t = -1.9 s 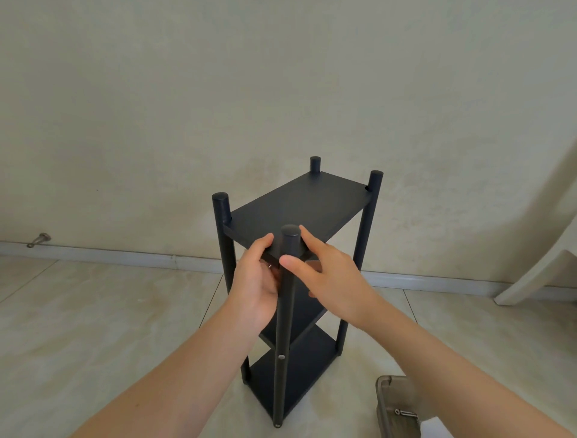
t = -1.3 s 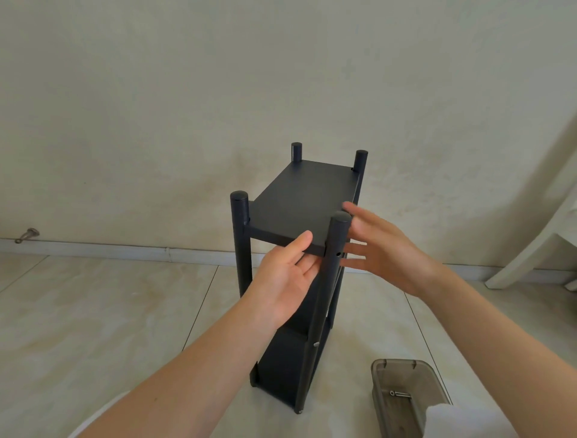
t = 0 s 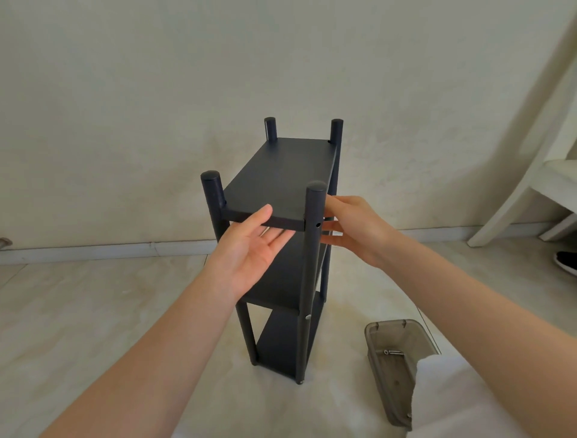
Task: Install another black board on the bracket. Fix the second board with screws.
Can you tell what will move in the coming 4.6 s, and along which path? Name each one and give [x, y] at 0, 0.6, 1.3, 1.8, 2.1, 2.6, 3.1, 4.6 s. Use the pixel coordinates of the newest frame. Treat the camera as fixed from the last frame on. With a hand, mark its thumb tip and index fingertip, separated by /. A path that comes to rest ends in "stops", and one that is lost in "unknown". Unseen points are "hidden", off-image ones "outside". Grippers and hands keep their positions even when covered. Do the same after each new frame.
black shelf board: [284, 176] [285, 178] [284, 180] [282, 182] [284, 182] [283, 183] [287, 188] [283, 177]
translucent plastic box: [399, 368] [399, 368] [411, 362] [375, 373] [352, 384] stops
silver screw: [395, 352] [395, 352] [395, 352] [395, 352] [395, 352] [395, 352] hidden [340, 305]
left hand: [274, 210]/[268, 196] [276, 211]/[272, 203] [271, 209]/[269, 207] [272, 209]/[267, 209] [272, 208]/[268, 209] [273, 210]/[265, 209] [279, 211]/[271, 211] [272, 209]/[272, 207]
right hand: [314, 192]/[305, 209] [356, 272]/[353, 282] [370, 371]/[383, 345] [342, 385]/[342, 362] [319, 394]/[318, 383] [350, 384]/[350, 385] [345, 382]/[344, 366] [344, 302]/[341, 301]

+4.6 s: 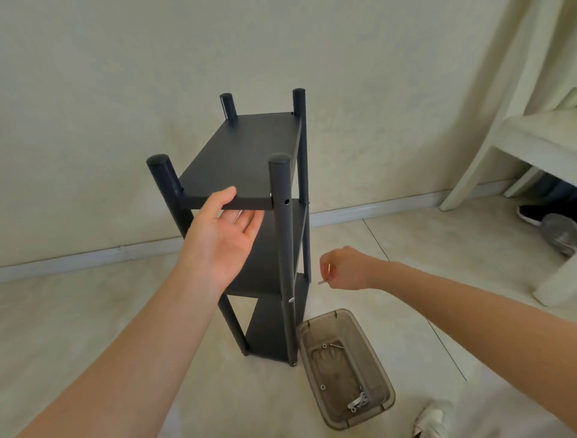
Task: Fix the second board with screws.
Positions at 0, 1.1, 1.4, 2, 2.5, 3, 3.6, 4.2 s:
silver screw: [323, 282] [267, 171] [270, 174] [274, 181] [278, 186] [281, 192] [292, 193] [301, 192]
left hand: [238, 190]/[238, 188] [241, 188]/[241, 183] [242, 187]/[241, 182] [232, 178]/[243, 181] [275, 204]/[279, 194] [279, 199]/[282, 186] [281, 196]/[282, 186] [283, 195]/[293, 192]
right hand: [327, 279]/[324, 279] [310, 199]/[311, 201] [306, 206]/[309, 206] [296, 203]/[298, 203] [293, 199]/[298, 199] [295, 199]/[303, 201] [305, 201]/[301, 199] [304, 199]/[305, 199]

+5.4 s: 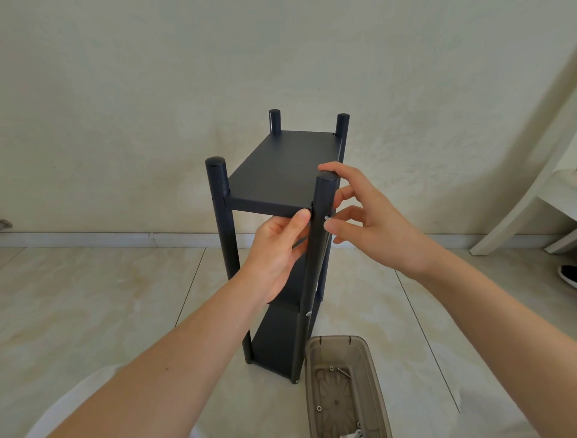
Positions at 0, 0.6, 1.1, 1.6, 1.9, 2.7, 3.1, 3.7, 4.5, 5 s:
black shelf rack frame: [294, 280] [294, 280] [282, 265] [282, 266] [284, 267] [287, 276] stops
black shelf board: [287, 168] [285, 167] [283, 168] [283, 167] [283, 167] [284, 156] [283, 164] stops
left hand: [307, 211]/[315, 212] [285, 187]/[297, 193] [201, 155]/[256, 163] [211, 152]/[250, 162] [210, 155]/[247, 164] [296, 193]/[296, 188] [295, 190]/[294, 187] [294, 190]/[294, 187] [291, 194]/[291, 192] [294, 194]/[294, 194]
right hand: [323, 217]/[316, 164] [316, 217]/[317, 169] [306, 222]/[312, 170] [309, 225]/[312, 175] [308, 226]/[314, 174] [309, 224]/[312, 170] [308, 222]/[312, 168] [319, 224]/[316, 165] [315, 224]/[318, 173] [318, 221]/[315, 191]

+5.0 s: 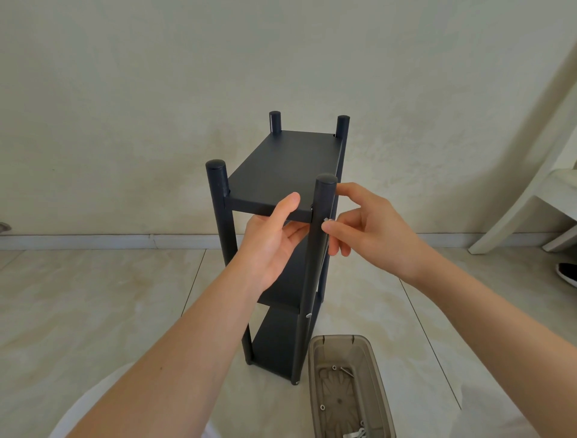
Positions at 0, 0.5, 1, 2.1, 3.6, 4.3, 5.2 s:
black shelf rack frame: [288, 275] [288, 275] [288, 275] [288, 275] [288, 275] [288, 275] [259, 313]
black shelf board: [287, 167] [286, 167] [284, 167] [279, 167] [279, 177] [286, 169] [248, 186]
silver screw: [326, 220] hidden hidden [122, 424] stops
left hand: [298, 195]/[298, 195] [297, 193]/[295, 190] [295, 193]/[293, 191] [285, 195]/[283, 197] [292, 198]/[289, 204] [301, 201]/[300, 197] [249, 225]/[255, 219]
right hand: [323, 221]/[320, 191] [321, 218]/[315, 194] [315, 219]/[311, 194] [347, 222]/[344, 213] [324, 401]/[321, 399] [347, 306]/[346, 306] [291, 281]/[276, 282]

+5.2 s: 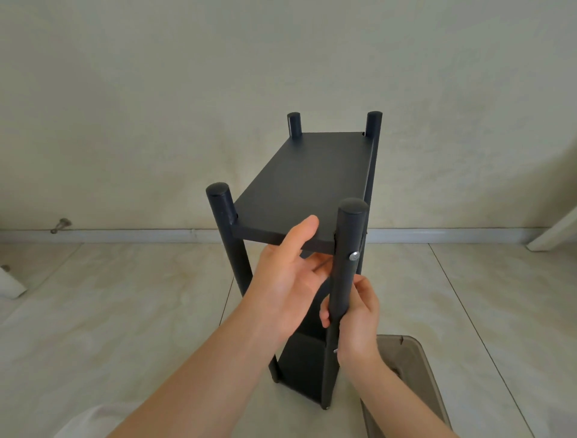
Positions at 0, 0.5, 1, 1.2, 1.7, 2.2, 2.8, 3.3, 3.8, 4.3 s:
black shelf rack frame: [316, 312] [245, 301] [212, 320] [216, 320] [273, 320] [299, 327] [293, 338] [297, 344] stops
black shelf board: [309, 183] [181, 207] [108, 255] [116, 256] [178, 273] [205, 298] [202, 343] [208, 353] stops
left hand: [318, 224]/[320, 218] [155, 250]/[188, 240] [60, 303]/[103, 279] [67, 308]/[115, 282] [147, 324]/[186, 299] [180, 352]/[204, 335] [188, 395]/[201, 388] [194, 408]/[208, 403] [150, 407]/[132, 403] [189, 436]/[189, 397]
right hand: [349, 280]/[334, 281] [259, 280]/[254, 283] [204, 295]/[201, 296] [212, 292]/[211, 293] [262, 301]/[263, 300] [269, 328]/[271, 326] [253, 365]/[254, 363] [256, 372]/[260, 371] [252, 377]/[258, 375] [253, 376]/[257, 375]

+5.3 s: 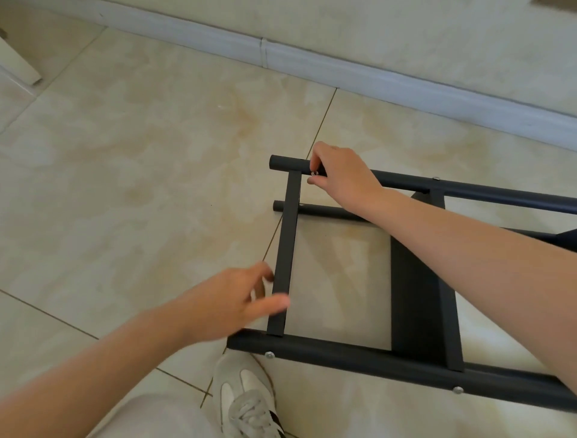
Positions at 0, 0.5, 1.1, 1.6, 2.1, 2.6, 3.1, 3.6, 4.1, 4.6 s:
black shelf rack frame: [422, 289] [422, 285] [427, 262] [428, 252] [433, 249] [431, 245] stops
black shelf board: [286, 253] [284, 254] [294, 230] [299, 215] [302, 213] [306, 213] [303, 216] stops
silver screw: [270, 355] [270, 355] [270, 355] [270, 355] [279, 325] [288, 297] [285, 304] [282, 309] stops
small silver nut: [314, 173] [313, 168] [328, 142] [331, 157] hidden hidden hidden hidden [300, 282] hidden
left hand: [295, 303]/[282, 281] [301, 182]/[296, 192] [312, 154]/[312, 163] [326, 185]/[322, 162] [299, 309]/[295, 240] [305, 306]/[302, 241] [296, 313]/[297, 247] [291, 315]/[293, 254] [290, 313]/[292, 248] [287, 313]/[295, 255]
right hand: [309, 176]/[316, 169] [312, 168]/[317, 166] [329, 142]/[333, 142] [330, 158]/[333, 158] [319, 276]/[325, 278] [299, 253]/[303, 257] [295, 265]/[299, 268] [299, 286]/[301, 287] [301, 283]/[297, 279] [293, 286]/[287, 288]

